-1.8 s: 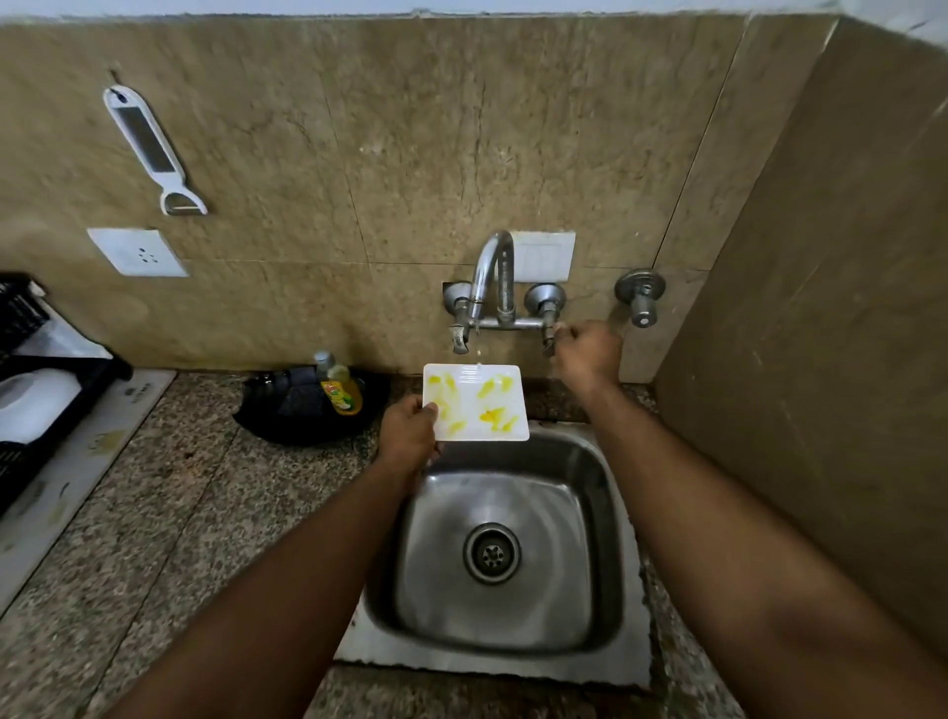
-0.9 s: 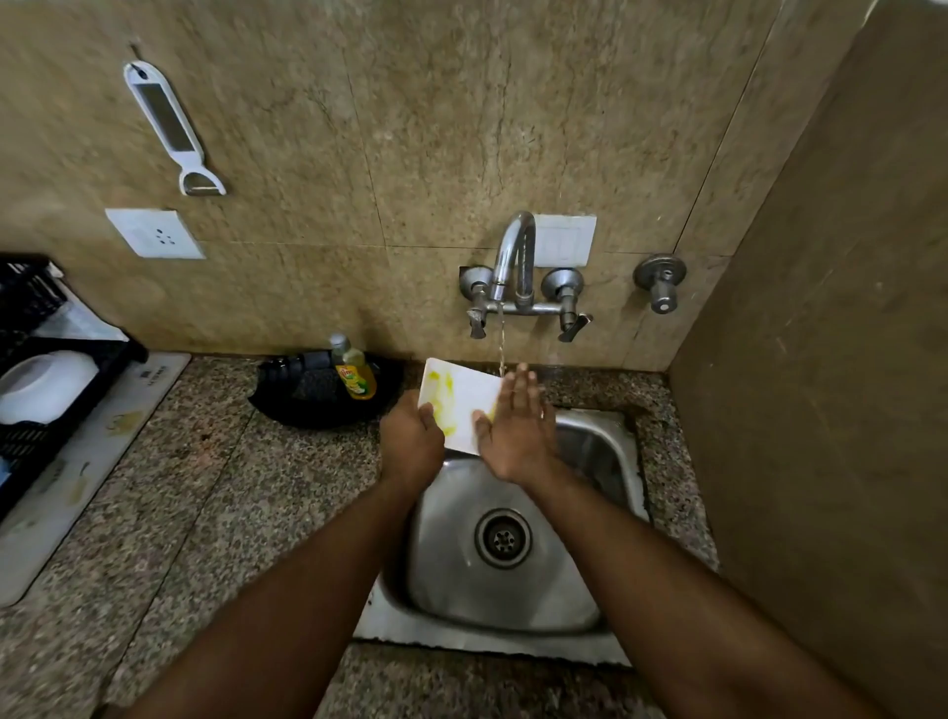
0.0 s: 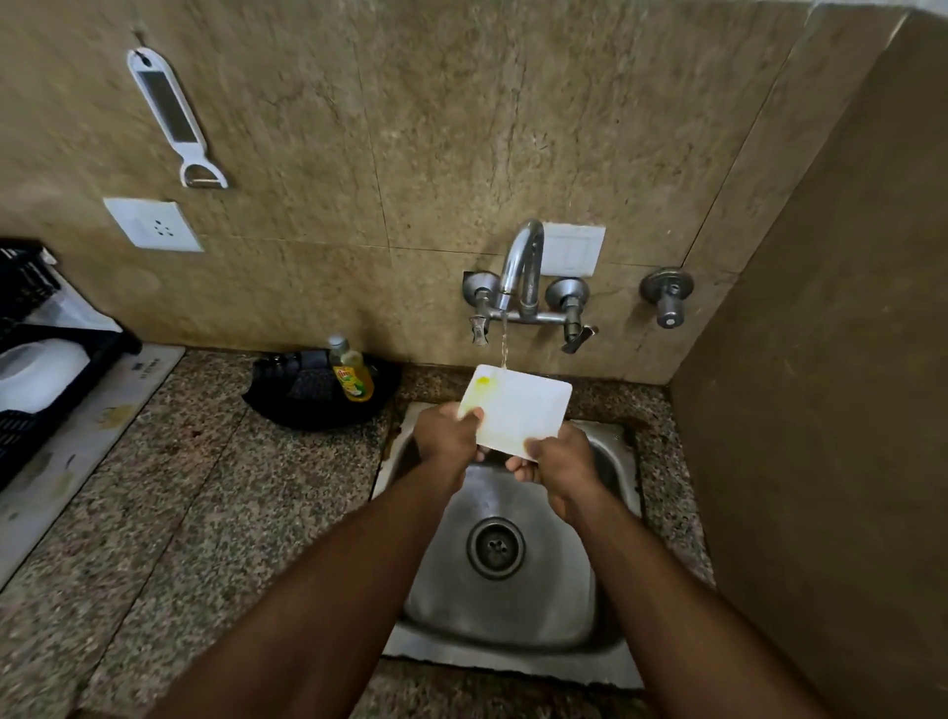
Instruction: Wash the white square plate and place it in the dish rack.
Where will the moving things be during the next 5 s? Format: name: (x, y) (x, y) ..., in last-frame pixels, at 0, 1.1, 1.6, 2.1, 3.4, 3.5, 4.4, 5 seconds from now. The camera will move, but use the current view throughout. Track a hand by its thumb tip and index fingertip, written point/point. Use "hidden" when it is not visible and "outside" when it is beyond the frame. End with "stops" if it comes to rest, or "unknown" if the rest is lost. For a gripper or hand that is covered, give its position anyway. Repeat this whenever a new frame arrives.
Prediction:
white square plate: (514, 412) (516, 410) (512, 393) (495, 412) (478, 408) (479, 407) (506, 414) (527, 409)
left hand: (482, 415)/(471, 416) (489, 371)/(484, 389) (471, 368)/(494, 382) (452, 379)/(473, 396) (450, 376)/(459, 382) (457, 378)/(467, 386) (515, 427)/(494, 388) (524, 435)/(505, 403)
right hand: (536, 451)/(523, 431) (544, 416)/(537, 421) (487, 408)/(506, 372) (460, 434)/(456, 399) (466, 433)/(499, 425) (485, 408)/(527, 404) (534, 399)/(530, 398) (561, 396)/(559, 401)

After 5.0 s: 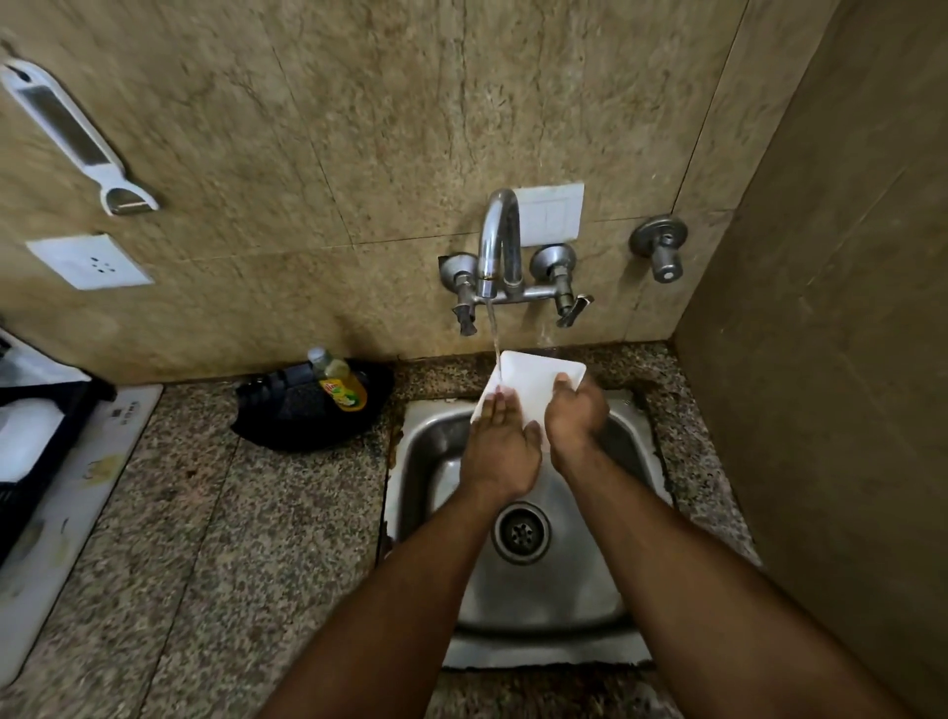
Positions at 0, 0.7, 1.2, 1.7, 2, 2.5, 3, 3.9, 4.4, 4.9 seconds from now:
white square plate: (529, 393) (532, 386) (526, 391) (483, 386) (451, 382) (490, 402) (499, 403) (487, 416) (512, 378) (513, 365)
left hand: (531, 421)/(505, 390) (493, 408)/(487, 393) (509, 412)/(492, 403) (454, 394)/(443, 391) (429, 396)/(414, 388) (454, 411)/(461, 419) (482, 379)/(495, 387) (446, 383)/(466, 400) (466, 385)/(471, 367) (469, 387)/(466, 364)
right hand: (563, 374)/(561, 379) (573, 375)/(579, 377) (534, 393)/(548, 376) (533, 376)/(526, 391) (486, 405)/(475, 382) (517, 386)/(514, 379) (505, 454)/(498, 401) (505, 397)/(506, 369) (533, 361)/(537, 343) (535, 361)/(540, 350)

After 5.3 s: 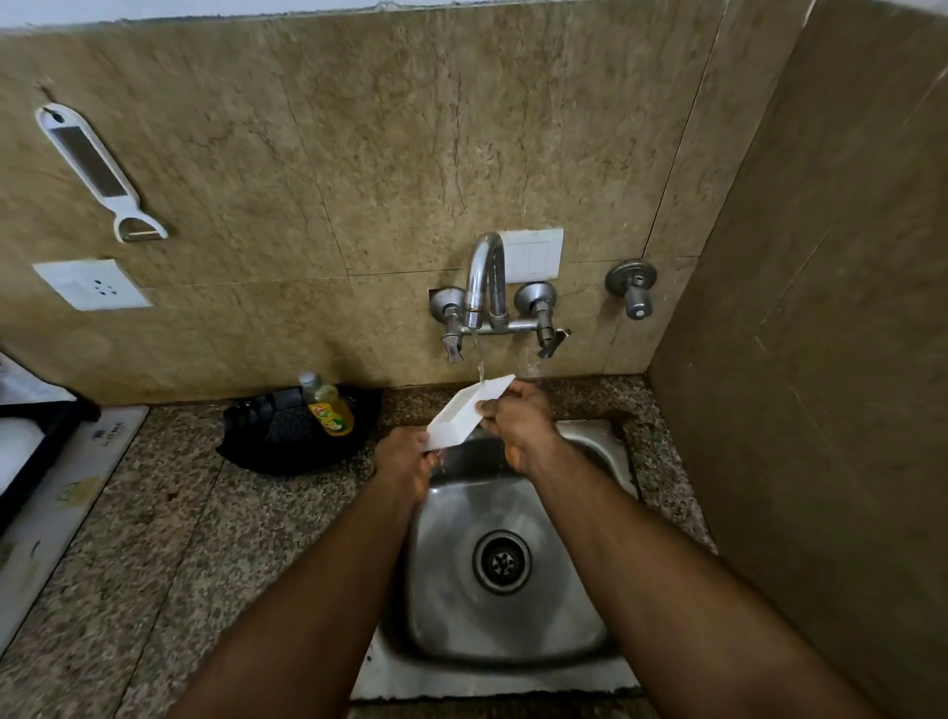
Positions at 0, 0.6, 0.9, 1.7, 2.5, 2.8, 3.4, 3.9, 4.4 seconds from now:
white square plate: (464, 414) (491, 428) (491, 432) (509, 446) (500, 423) (497, 379) (487, 349) (487, 338) (485, 402)
left hand: (430, 441)/(432, 436) (469, 418)/(468, 421) (468, 419)/(468, 421) (480, 457)/(481, 448) (454, 435)/(442, 411) (447, 395)/(437, 375) (429, 364)/(411, 339) (429, 354)/(407, 327) (436, 420)/(423, 402)
right hand: (475, 414)/(488, 388) (549, 375)/(575, 342) (547, 348)/(545, 319) (544, 460)/(546, 438) (557, 439)/(551, 409) (561, 386)/(543, 367) (558, 352)/(540, 326) (559, 344)/(546, 313) (552, 406)/(534, 387)

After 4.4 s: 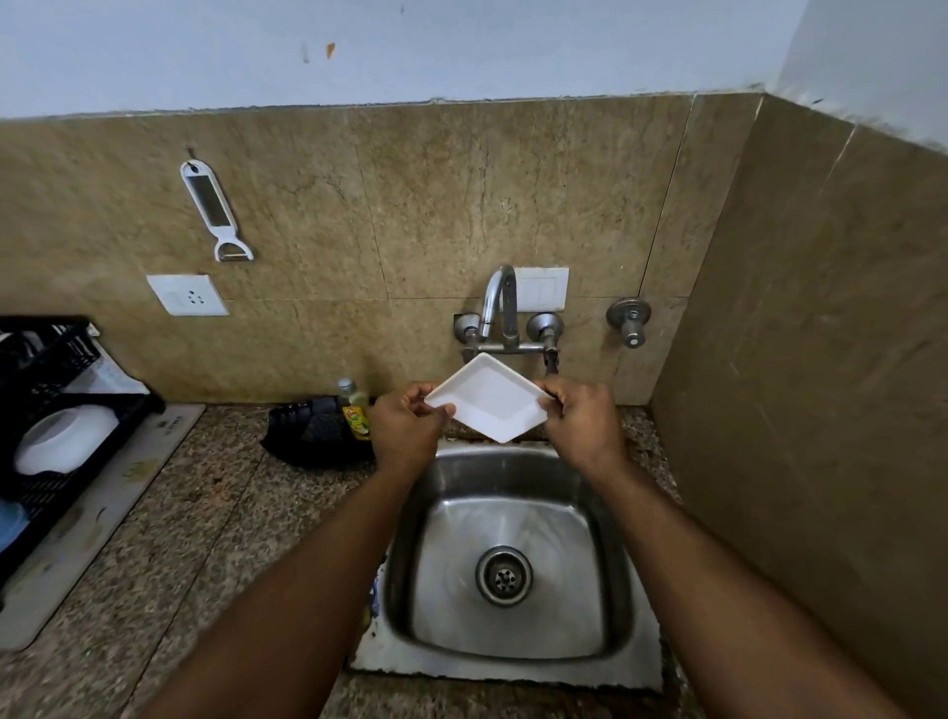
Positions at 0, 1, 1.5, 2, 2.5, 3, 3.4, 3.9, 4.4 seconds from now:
white square plate: (492, 397) (224, 420) outside outside outside outside outside stops
left hand: (450, 411)/(441, 396) (184, 457)/(184, 461) outside outside outside outside outside (66, 411)/(63, 401) outside
right hand: (548, 405)/(533, 389) (276, 410)/(275, 416) outside outside outside outside outside (150, 368)/(178, 316) outside

